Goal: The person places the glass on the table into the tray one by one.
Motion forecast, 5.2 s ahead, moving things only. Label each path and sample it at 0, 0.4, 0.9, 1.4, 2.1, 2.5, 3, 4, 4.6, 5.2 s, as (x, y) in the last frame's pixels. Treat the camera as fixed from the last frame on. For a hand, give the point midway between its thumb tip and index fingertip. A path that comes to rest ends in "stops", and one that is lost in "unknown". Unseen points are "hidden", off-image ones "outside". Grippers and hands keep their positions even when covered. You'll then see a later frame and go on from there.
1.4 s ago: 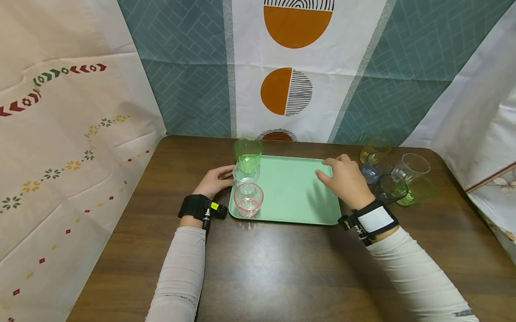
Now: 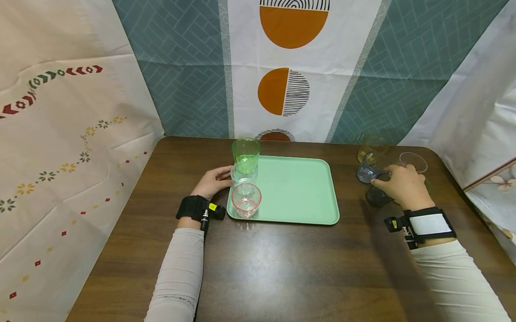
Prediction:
dark gray glass: (382, 190) (382, 189) (381, 190) (380, 190) (378, 191) (375, 190) (369, 188) (342, 167) (327, 161) (306, 158)
right hand: (376, 176) (377, 178) (377, 178) (377, 179) (369, 180) (368, 180) (363, 178) (337, 160) (321, 153) (298, 152)

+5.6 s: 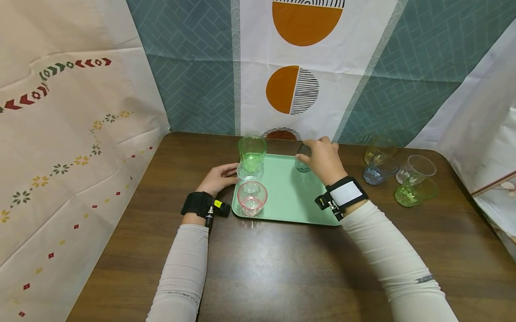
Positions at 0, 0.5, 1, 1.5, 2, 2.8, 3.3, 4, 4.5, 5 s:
dark gray glass: (306, 157) (298, 155) (290, 152) (285, 154) (279, 156) stops
right hand: (296, 150) (290, 147) (282, 145) (276, 146) (270, 147) (266, 148) (266, 147) (267, 147) (269, 146) (285, 144)

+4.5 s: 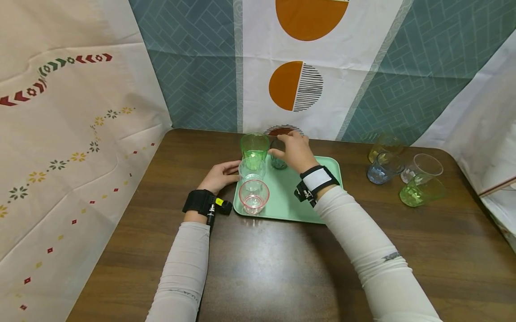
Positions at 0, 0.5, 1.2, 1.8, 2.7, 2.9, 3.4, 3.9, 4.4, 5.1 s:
right hand: (271, 144) (288, 142) (322, 141) (352, 144) (377, 155) (379, 155) (379, 156) (377, 157) stops

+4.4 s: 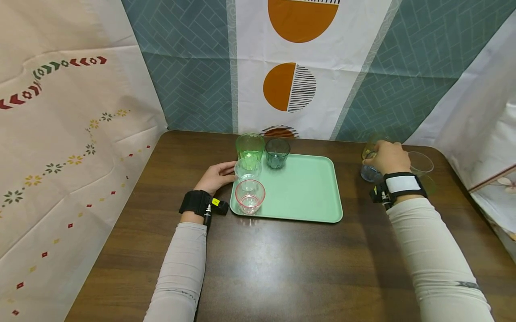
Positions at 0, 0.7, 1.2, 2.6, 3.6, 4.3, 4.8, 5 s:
blue glass: (376, 168) (374, 165) (361, 161) (318, 162) (295, 169) (283, 172) (277, 173) (276, 173)
right hand: (369, 157) (367, 156) (355, 151) (312, 152) (287, 160) (274, 162) (268, 165) (266, 165)

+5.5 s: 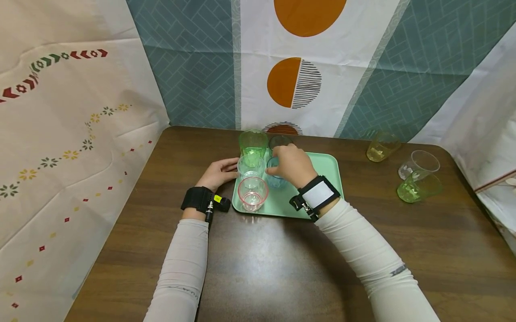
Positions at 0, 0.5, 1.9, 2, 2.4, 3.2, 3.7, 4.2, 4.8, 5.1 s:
right hand: (266, 164) (266, 165) (267, 164) (267, 164) (267, 164) (295, 160) (313, 161) (334, 164) (366, 167) (380, 168)

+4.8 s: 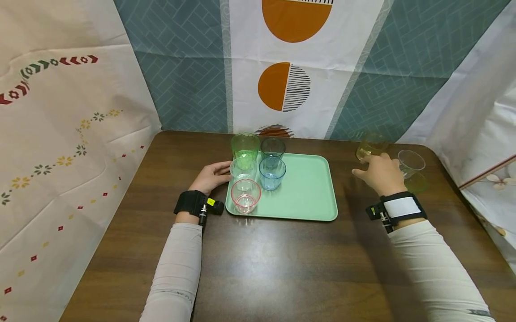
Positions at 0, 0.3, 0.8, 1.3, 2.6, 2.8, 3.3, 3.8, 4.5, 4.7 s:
short green glass: (414, 184) (414, 184) (414, 184) (414, 184) (406, 188) (406, 188) (405, 188) (403, 188) (397, 186) (392, 184)
right hand: (355, 167) (368, 168) (388, 169) (397, 170) (398, 174) (398, 174) (392, 174) (389, 175) (387, 174) (382, 171)

